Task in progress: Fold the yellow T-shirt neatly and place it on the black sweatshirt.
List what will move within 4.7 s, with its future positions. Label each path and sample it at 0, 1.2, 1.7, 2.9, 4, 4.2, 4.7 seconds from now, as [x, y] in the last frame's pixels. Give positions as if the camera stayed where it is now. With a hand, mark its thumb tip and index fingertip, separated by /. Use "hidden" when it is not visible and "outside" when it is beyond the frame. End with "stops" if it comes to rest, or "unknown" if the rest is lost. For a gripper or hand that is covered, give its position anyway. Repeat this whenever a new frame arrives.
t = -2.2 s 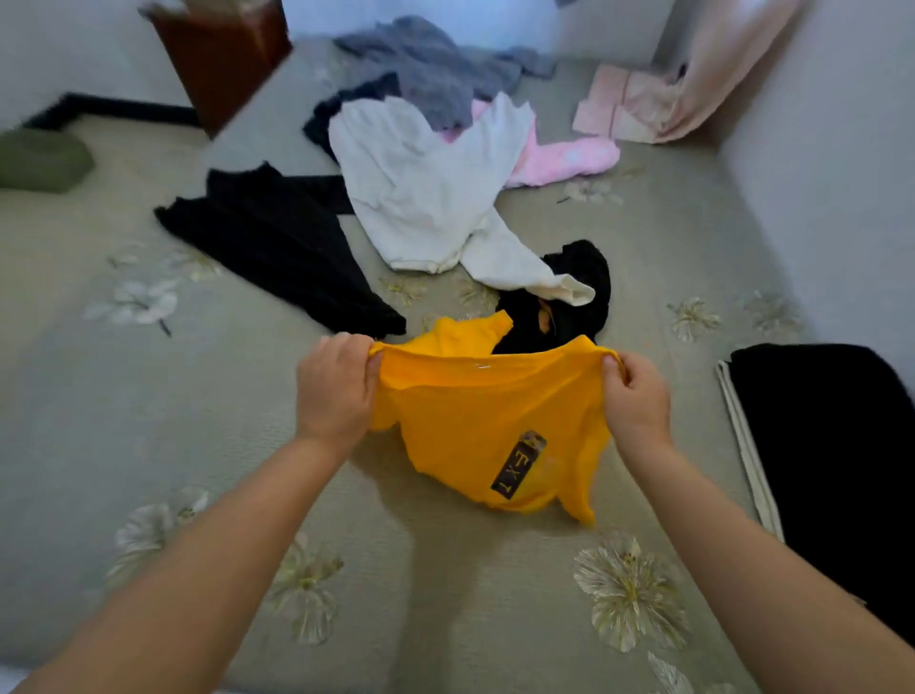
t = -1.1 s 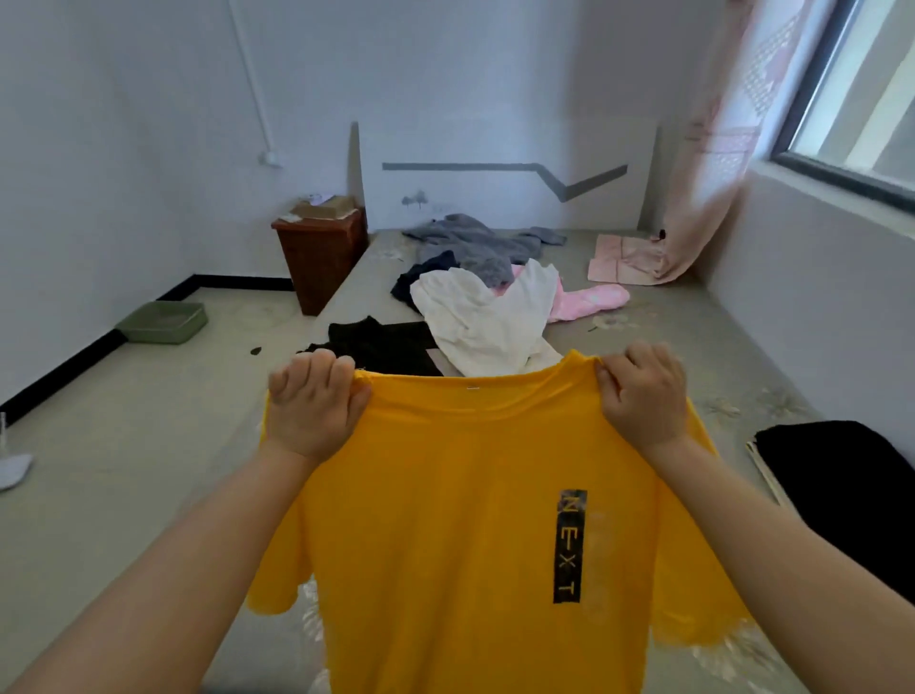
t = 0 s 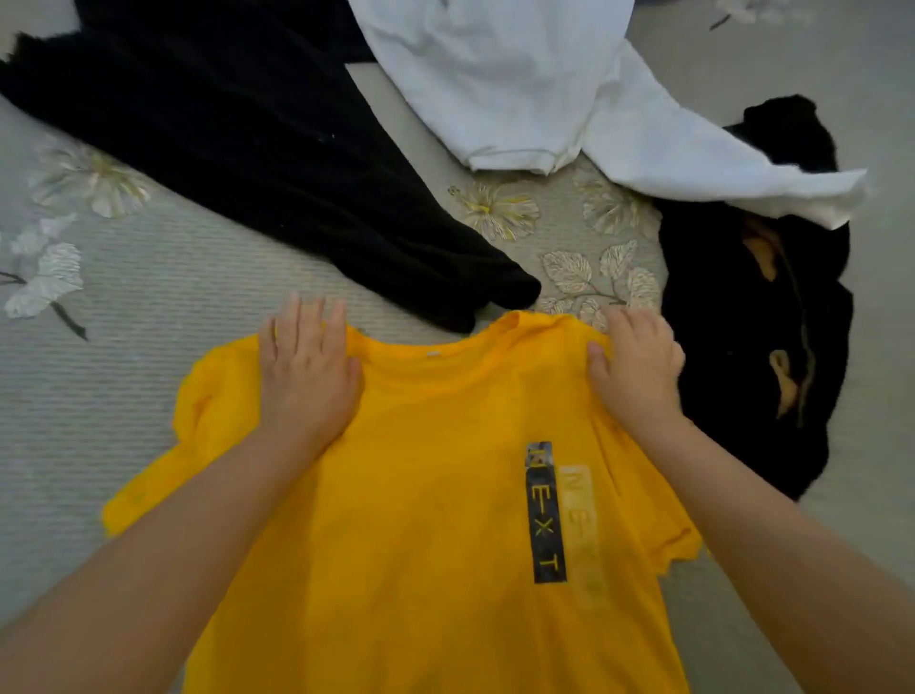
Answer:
yellow T-shirt: [436, 565] [508, 606] [533, 593] [676, 670] [504, 664] [522, 649] [465, 683]
left hand: [345, 357]/[328, 308] [564, 348]/[540, 342] [564, 360]/[551, 333] [806, 409]/[876, 421] [667, 377]/[659, 372] [654, 401]/[655, 374] [186, 531]/[162, 503]
right hand: [590, 337]/[608, 303] [723, 503]/[737, 527] [689, 500]/[713, 499] [832, 603]/[814, 577] [683, 629]/[683, 598] [710, 606]/[704, 574] [428, 557]/[415, 531]

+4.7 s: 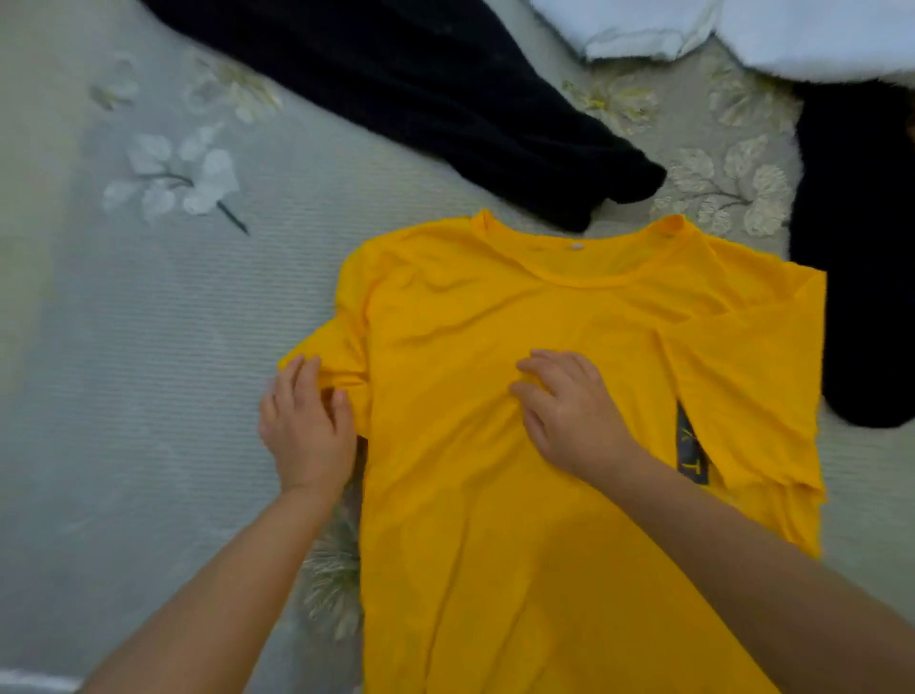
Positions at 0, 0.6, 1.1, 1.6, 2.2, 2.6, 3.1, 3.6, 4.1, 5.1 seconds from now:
yellow T-shirt: [572, 515] [398, 464] [384, 468] [383, 469] [430, 523] [482, 497] [441, 470] [458, 482] [541, 506] [549, 597]
left hand: [338, 389]/[314, 369] [204, 346]/[188, 367] [277, 432]/[280, 439] [302, 399]/[275, 393] [384, 493]/[381, 473] [351, 473]/[357, 446] [295, 431]/[313, 429] [340, 496]/[318, 448] outside/[369, 686] outside
right hand: [535, 422]/[525, 399] [325, 264]/[326, 262] [254, 330]/[241, 297] [260, 301]/[234, 300] [434, 325]/[376, 333] [405, 275]/[421, 243] [335, 222]/[331, 202] [525, 387]/[526, 365] outside outside

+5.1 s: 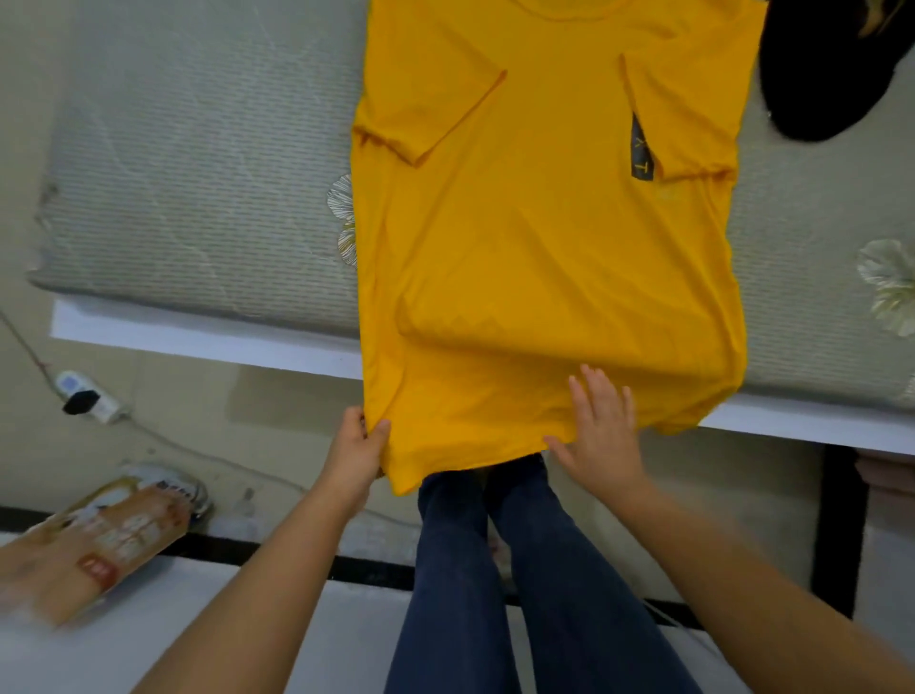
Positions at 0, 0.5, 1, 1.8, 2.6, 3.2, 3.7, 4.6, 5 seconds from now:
yellow T-shirt: [543, 229] [541, 234] [545, 234] [542, 225] [556, 270] [588, 155] [566, 111] [574, 100] [564, 108]
left hand: [384, 416]/[380, 409] [331, 408]/[315, 385] [363, 397]/[365, 404] [466, 430]/[476, 399] [361, 496]/[380, 437] [398, 43]/outside outside outside [456, 164]/[417, 190]
right hand: [545, 455]/[575, 387] [577, 408]/[595, 376] [618, 427]/[614, 401] [669, 434]/[651, 421] [736, 495]/[711, 460] [880, 87]/[853, 82] outside/[763, 13] [647, 88]/[649, 94] [735, 202]/[752, 217]

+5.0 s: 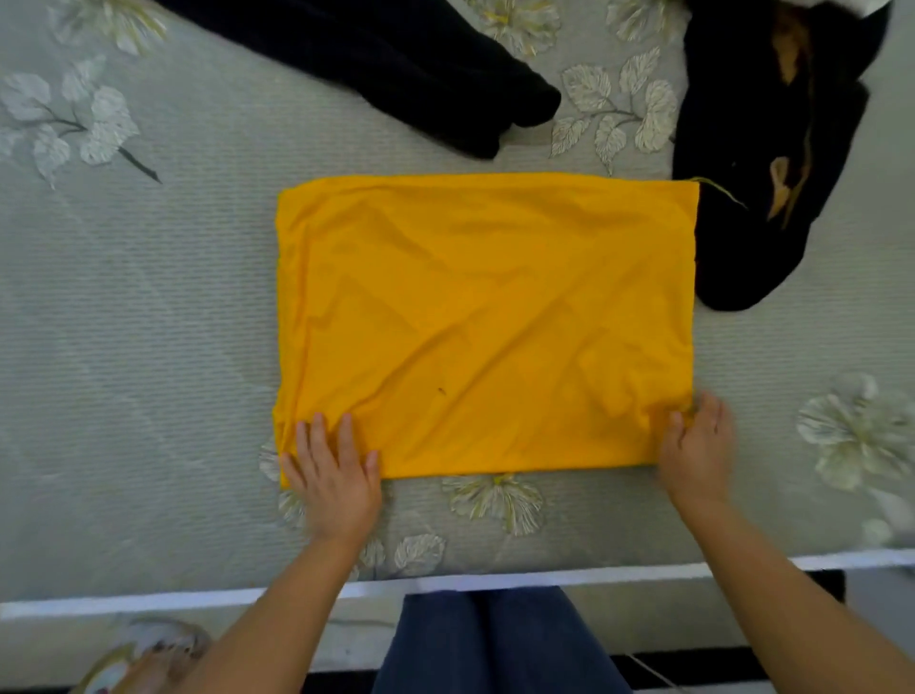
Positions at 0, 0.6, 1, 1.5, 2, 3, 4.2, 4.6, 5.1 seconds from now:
yellow T-shirt: [486, 326] [509, 341] [509, 353] [512, 356] [499, 362] [520, 361] [394, 359] [407, 350] [566, 415]
left hand: [382, 435]/[350, 430] [272, 473]/[274, 489] [324, 387]/[298, 370] [271, 231]/[269, 240] [406, 277]/[414, 247] [631, 199]/[635, 206] [277, 344]/[321, 314] [312, 304]/[331, 289] [593, 291]/[660, 285]
right hand: [672, 411]/[692, 405] [738, 436]/[735, 442] [626, 417]/[633, 384] [544, 368]/[552, 362] [636, 378]/[661, 354] [680, 455]/[692, 449] [254, 486]/[323, 467] [319, 484]/[355, 447] [691, 505]/[741, 460]

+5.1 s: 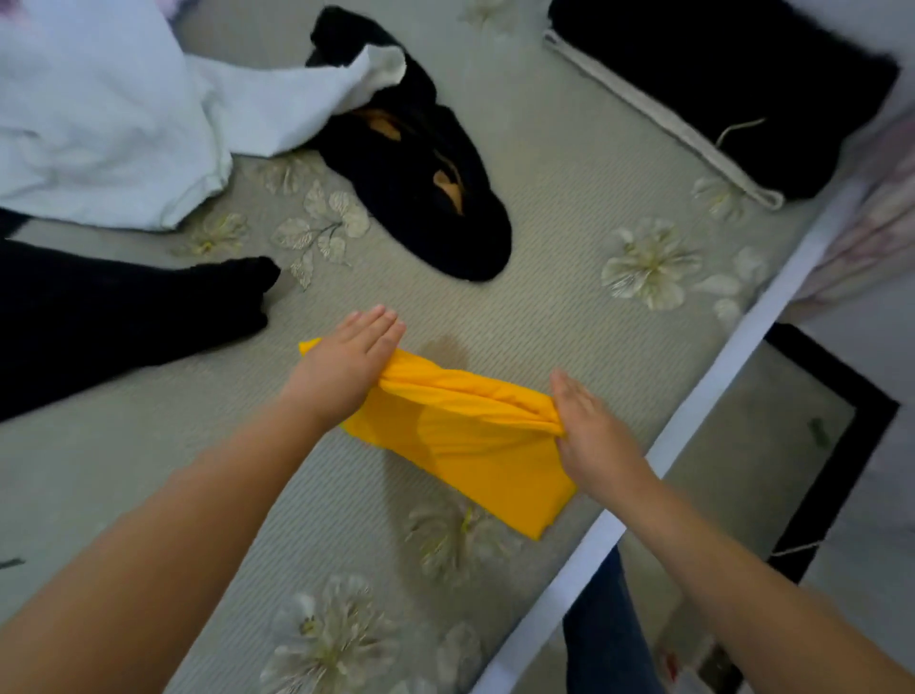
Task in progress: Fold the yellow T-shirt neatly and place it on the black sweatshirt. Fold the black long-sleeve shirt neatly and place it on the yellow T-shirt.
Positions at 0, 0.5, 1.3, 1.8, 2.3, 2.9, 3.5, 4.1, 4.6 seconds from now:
yellow T-shirt: [457, 429] [749, 29] [709, 57] stops
black long-sleeve shirt with tan collar lining: [415, 165] [415, 165] [415, 165] [415, 165] [420, 172] [473, 197] [556, 191] [586, 190] [625, 82]
left hand: [364, 344]/[400, 303] outside [676, 99]/[684, 69] [451, 183]/[422, 190] [407, 308]/[378, 315] [528, 232]/[501, 199] [632, 173]/[623, 182] [590, 101]/[584, 115] outside
right hand: [562, 409]/[557, 353] outside [737, 148]/[747, 116] [539, 188]/[534, 157] [478, 189]/[473, 182] [653, 254]/[636, 257] [775, 76]/[760, 80] [678, 92]/[674, 109] outside

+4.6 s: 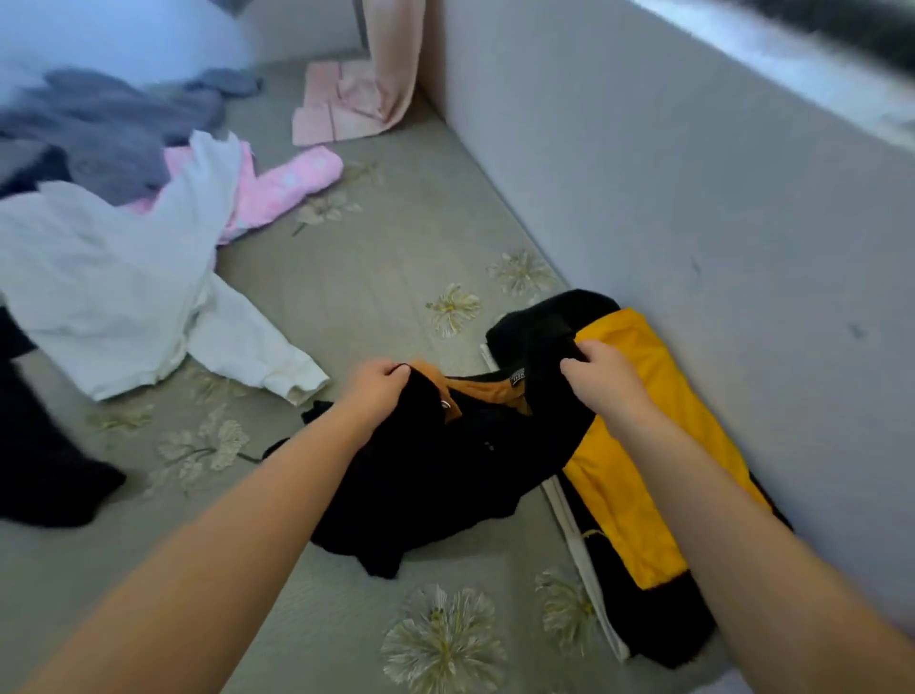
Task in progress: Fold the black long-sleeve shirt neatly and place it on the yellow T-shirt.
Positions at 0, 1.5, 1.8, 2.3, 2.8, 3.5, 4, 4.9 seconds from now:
black long-sleeve shirt with tan collar lining: [429, 472] hidden hidden outside [207, 513] [193, 554] [198, 586] [181, 592]

